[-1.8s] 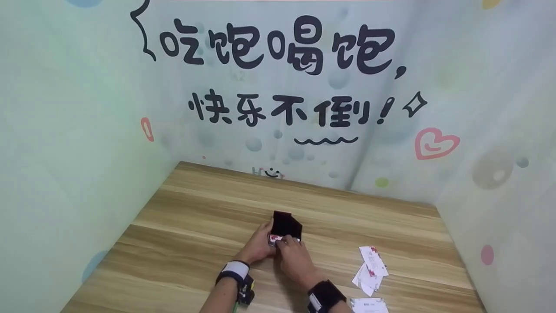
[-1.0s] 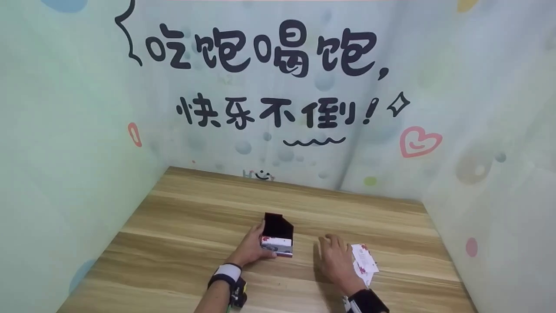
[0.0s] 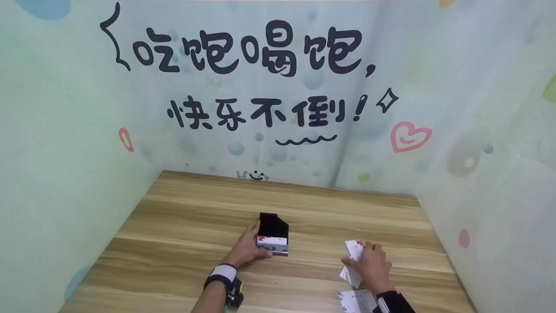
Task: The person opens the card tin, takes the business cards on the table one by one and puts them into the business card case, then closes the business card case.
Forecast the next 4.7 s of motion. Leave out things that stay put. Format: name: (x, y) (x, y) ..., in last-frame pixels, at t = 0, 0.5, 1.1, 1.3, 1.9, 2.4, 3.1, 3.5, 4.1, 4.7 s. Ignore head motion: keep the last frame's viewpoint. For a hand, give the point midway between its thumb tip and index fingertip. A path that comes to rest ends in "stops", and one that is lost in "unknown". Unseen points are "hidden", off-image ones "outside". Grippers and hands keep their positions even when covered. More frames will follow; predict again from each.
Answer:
white business card with red flowers: (356, 250) (359, 251) (356, 250) (354, 248) (338, 240) (320, 236) (293, 234) (283, 231) (272, 231) (270, 234)
right hand: (354, 247) (359, 252) (357, 250) (357, 249) (343, 241) (324, 237) (298, 233) (289, 231) (278, 229) (276, 230)

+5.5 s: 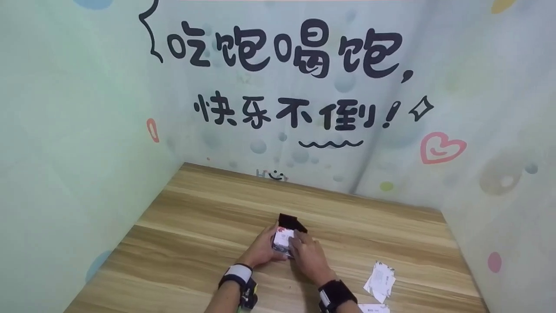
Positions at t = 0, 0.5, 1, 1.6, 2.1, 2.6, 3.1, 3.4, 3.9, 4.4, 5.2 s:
right hand: (289, 235) (287, 242) (287, 245) (289, 255) (297, 270) (319, 284) (332, 299) (344, 302) (357, 303) (363, 305) (369, 309)

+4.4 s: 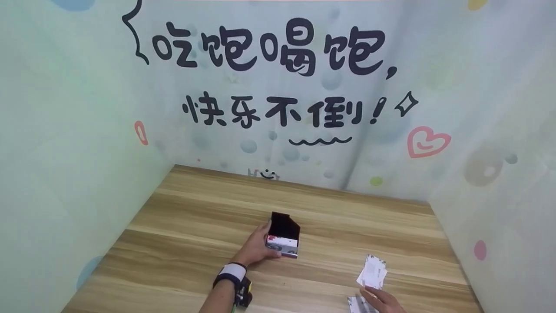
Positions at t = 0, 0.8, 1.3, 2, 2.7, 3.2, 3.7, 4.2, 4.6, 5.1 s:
white business card with leafy border: (361, 305) (361, 306) (357, 305) (345, 294) (325, 263) (308, 241) (294, 229) (279, 229) (278, 232) (275, 233)
right hand: (356, 298) (361, 301) (360, 303) (348, 289) (329, 257) (313, 235) (298, 225) (285, 226) stops

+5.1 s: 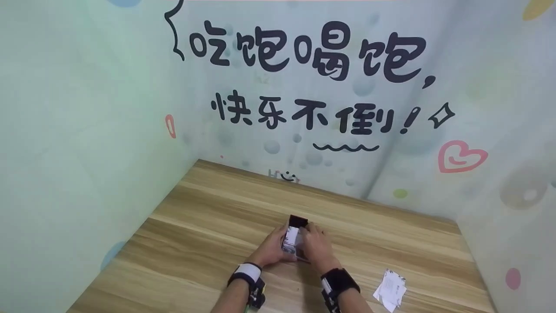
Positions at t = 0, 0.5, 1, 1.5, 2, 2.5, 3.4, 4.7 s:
right hand: (300, 231) (299, 233) (296, 235) (293, 240) (294, 241) (294, 243) (326, 251) (377, 273)

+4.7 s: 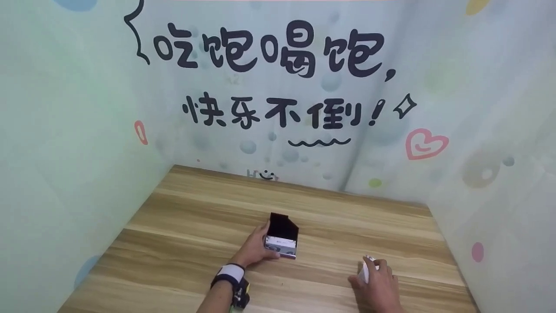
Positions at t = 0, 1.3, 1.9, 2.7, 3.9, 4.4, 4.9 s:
white business card with leafy border: (368, 270) (374, 268) (370, 267) (364, 263) (324, 243) (313, 240) (303, 233)
right hand: (356, 260) (373, 272) (371, 272) (369, 267) (330, 239) (320, 233) (310, 228)

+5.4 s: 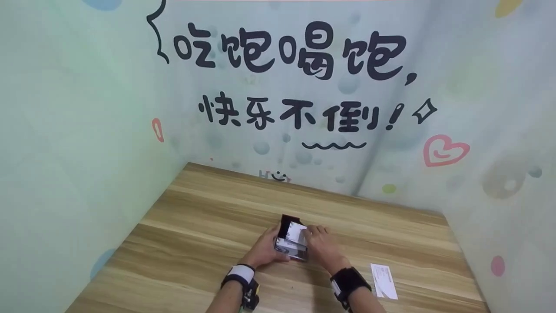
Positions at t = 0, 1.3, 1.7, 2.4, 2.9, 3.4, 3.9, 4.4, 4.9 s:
white business card with leafy border: (298, 234) (288, 238) (287, 240) (287, 241) (287, 244) (289, 245) stops
right hand: (307, 230) (297, 237) (294, 240) (293, 242) (295, 246) (294, 248) (298, 241) (313, 239) (329, 244)

